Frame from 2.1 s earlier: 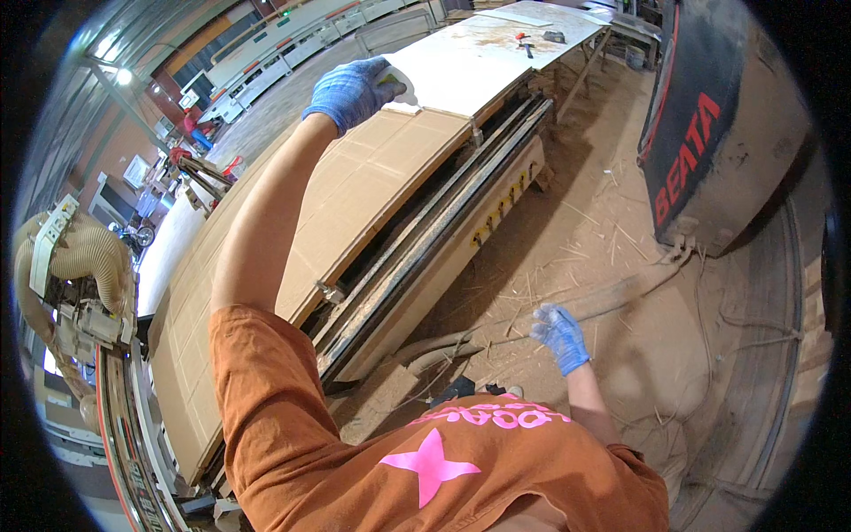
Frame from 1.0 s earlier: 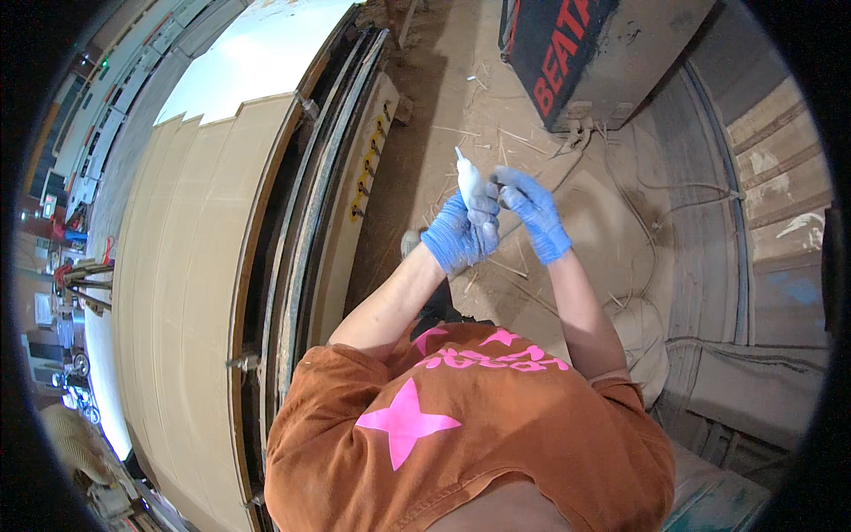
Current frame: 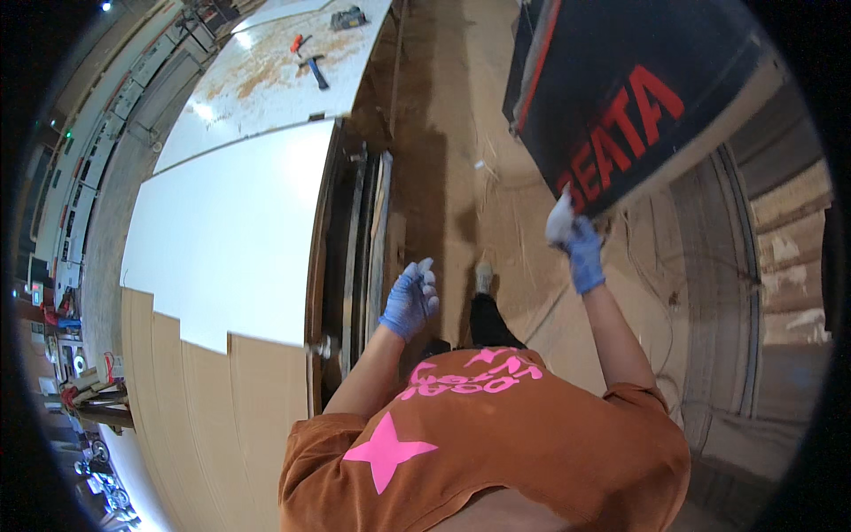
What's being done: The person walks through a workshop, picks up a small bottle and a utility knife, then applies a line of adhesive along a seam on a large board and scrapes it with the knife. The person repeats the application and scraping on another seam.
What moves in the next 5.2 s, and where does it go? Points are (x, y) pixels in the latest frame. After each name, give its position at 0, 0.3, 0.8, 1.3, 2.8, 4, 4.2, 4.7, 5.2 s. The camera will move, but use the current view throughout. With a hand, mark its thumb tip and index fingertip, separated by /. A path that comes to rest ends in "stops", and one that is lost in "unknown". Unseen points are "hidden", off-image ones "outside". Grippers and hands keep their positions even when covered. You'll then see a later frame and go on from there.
white glue bottle without cap: (560, 219) (588, 155) (439, 67) hidden hidden hidden hidden hidden hidden
left hand: (411, 263)/(427, 259) (422, 175)/(431, 175) (401, 86)/(403, 89) (415, 19)/(416, 22) outside outside outside outside outside
right hand: (578, 216)/(577, 213) (591, 157)/(588, 157) (499, 59)/(499, 60) (490, 44)/(490, 45) outside outside outside outside outside

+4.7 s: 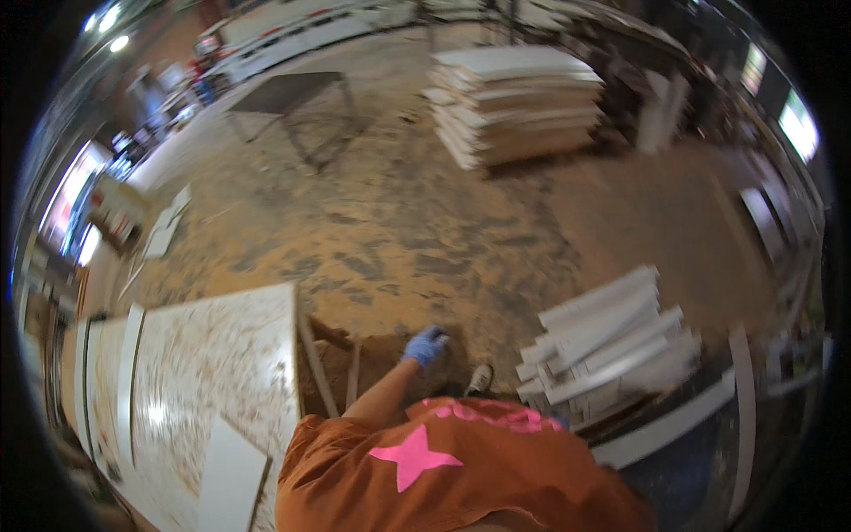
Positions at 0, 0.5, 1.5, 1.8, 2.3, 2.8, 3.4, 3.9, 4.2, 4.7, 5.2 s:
left hand: (447, 338)/(444, 333) (400, 316)/(396, 321) (553, 179)/(548, 184) (577, 158)/(572, 162) (625, 145)/(620, 147) (627, 154)/(623, 158) (655, 137)/(653, 138) (658, 141)/(655, 142) (669, 131)/(666, 132) (682, 135)/(680, 136) (683, 134)/(681, 133)
right hand: (542, 403)/(541, 402) (549, 284)/(547, 286) (644, 215)/(642, 218) (650, 209)/(649, 212) (671, 198)/(670, 201) (680, 167)/(679, 170) (693, 192)/(693, 197) (697, 157)/(696, 160) (700, 171)/(700, 174) (712, 162)/(712, 165) (712, 155)/(711, 157)

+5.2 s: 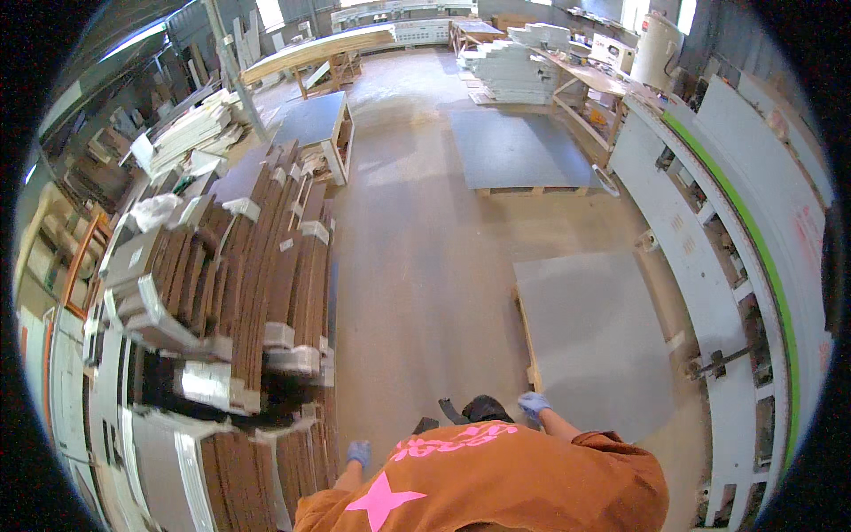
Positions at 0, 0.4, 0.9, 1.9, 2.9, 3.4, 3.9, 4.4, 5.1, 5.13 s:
left hand: (371, 447)/(365, 447) (365, 310)/(361, 310) (351, 262)/(349, 268) (364, 150)/(362, 154) (397, 93)/(397, 95) (419, 69)/(418, 70) (457, 63)/(458, 66) (498, 63)/(500, 65) (564, 66)/(569, 68) (565, 66)/(570, 69)
right hand: (515, 403)/(518, 405) (526, 334)/(531, 338) (436, 192)/(439, 195) (421, 108)/(423, 111) (445, 88)/(446, 90) (449, 88)/(450, 91) (465, 99)/(467, 101) (503, 80)/(505, 82) (549, 70)/(554, 72) (549, 70)/(554, 72)

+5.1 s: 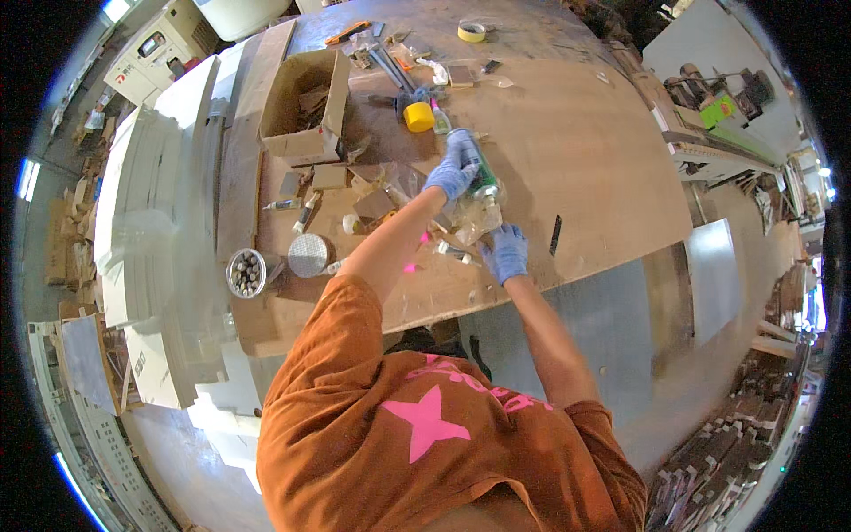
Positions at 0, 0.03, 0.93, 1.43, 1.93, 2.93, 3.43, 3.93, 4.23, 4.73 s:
white glue bottle with pink cap: (440, 120) (440, 120) (424, 141) (479, 248) (541, 366) outside outside (598, 529) (639, 521) (690, 489)
white glue bottle with thin nozzle and removable pink cap: hidden hidden (496, 240) (512, 276) (575, 409) outside outside outside outside (699, 498)
pink conical bottle cap: hidden hidden (515, 252) (529, 290) (579, 426) outside outside outside outside (703, 500)
green and silver spray can: (472, 164) (474, 162) (491, 172) (491, 172) (491, 172) hidden hidden hidden hidden hidden
left hand: (477, 169)/(460, 147) (480, 167)/(466, 145) (440, 150)/(432, 135) (479, 256)/(483, 239) (526, 360)/(539, 356) outside/(517, 531) outside (594, 530)/(589, 527) (631, 525)/(630, 520) (686, 492)/(684, 488)
right hand: (481, 243)/(492, 224) (480, 245)/(492, 226) (501, 258)/(511, 256) (510, 285)/(520, 283) (557, 406)/(562, 402) outside outside outside (636, 531)/(633, 529) (694, 494)/(692, 492)

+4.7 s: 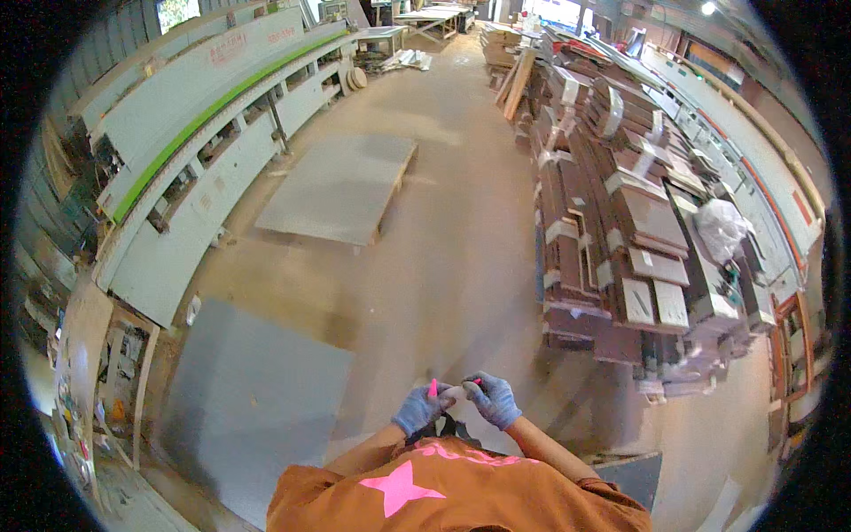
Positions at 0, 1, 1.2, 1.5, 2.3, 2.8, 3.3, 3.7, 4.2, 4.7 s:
white glue bottle with pink cap: (432, 395) (460, 140) (449, 117) (457, 96) (460, 64) (464, 49) (459, 43) (455, 37) (463, 34) (455, 30)
white glue bottle with thin nozzle and removable pink cap: (453, 394) (473, 134) (461, 113) (467, 92) (466, 62) (470, 50) (463, 43) (459, 37) (466, 32) (458, 28)
pink conical bottle cap: (476, 382) (485, 124) (471, 104) (478, 86) (473, 58) (482, 49) (474, 42) (467, 37) (470, 30) (460, 27)
left hand: (455, 398)/(454, 394) (472, 141)/(471, 141) (462, 117)/(461, 118) (466, 96)/(465, 98) (467, 63)/(466, 65) (469, 50)/(468, 51) (463, 42)/(462, 44) (461, 37)/(460, 38) (465, 33)/(464, 34) (458, 29)/(457, 30)
right hand: (467, 385)/(467, 383) (480, 122)/(479, 127) (468, 103)/(467, 107) (474, 84)/(472, 88) (471, 57)/(470, 59) (482, 47)/(480, 49) (472, 41)/(471, 43) (469, 36)/(468, 38) (469, 30)/(469, 30) (459, 26)/(459, 28)

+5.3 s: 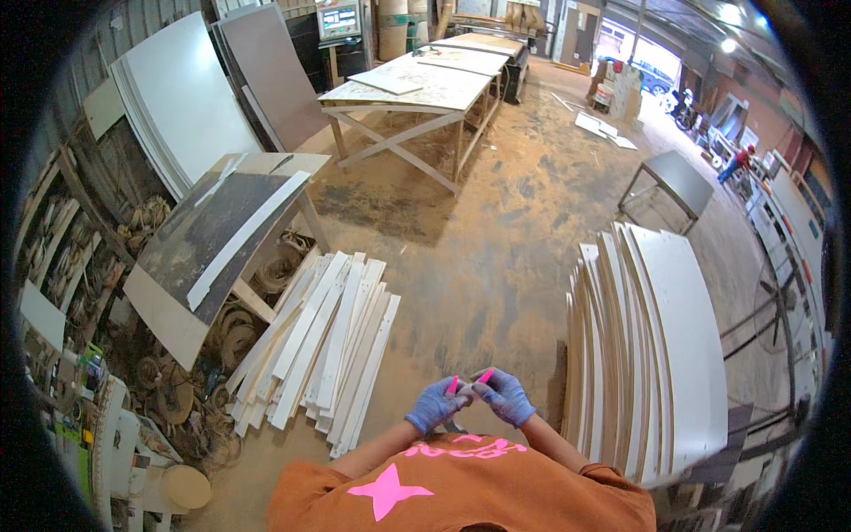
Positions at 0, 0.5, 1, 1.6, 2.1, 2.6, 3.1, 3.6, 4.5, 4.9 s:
white glue bottle with pink cap: (451, 390) (416, 232) (421, 157) (372, 115) (336, 102) (297, 106) (283, 97) (304, 86) (329, 81) (322, 94)
white glue bottle with thin nozzle and removable pink cap: (467, 388) (428, 229) (425, 145) (378, 118) (357, 107) (352, 102) (355, 101) (351, 101) (346, 91) (346, 91)
pink conical bottle cap: (484, 378) (437, 212) hidden hidden (356, 98) (351, 96) (357, 98) (354, 99) (346, 83) (346, 83)
left hand: (471, 394)/(469, 391) (422, 234)/(422, 226) (427, 158)/(421, 160) (376, 114)/(371, 115) (339, 99)/(337, 103) (298, 104)/(297, 107) (285, 96)/(283, 98) (304, 85)/(304, 86) (327, 80)/(333, 83) (320, 94)/(325, 95)
right hand: (476, 384)/(476, 379) (432, 227)/(435, 227) (425, 145)/(423, 146) (374, 122)/(372, 123) (358, 110)/(359, 109) (351, 102)/(354, 102) (355, 103)/(359, 102) (353, 105)/(360, 104) (295, 120)/(294, 123) (285, 147)/(281, 152)

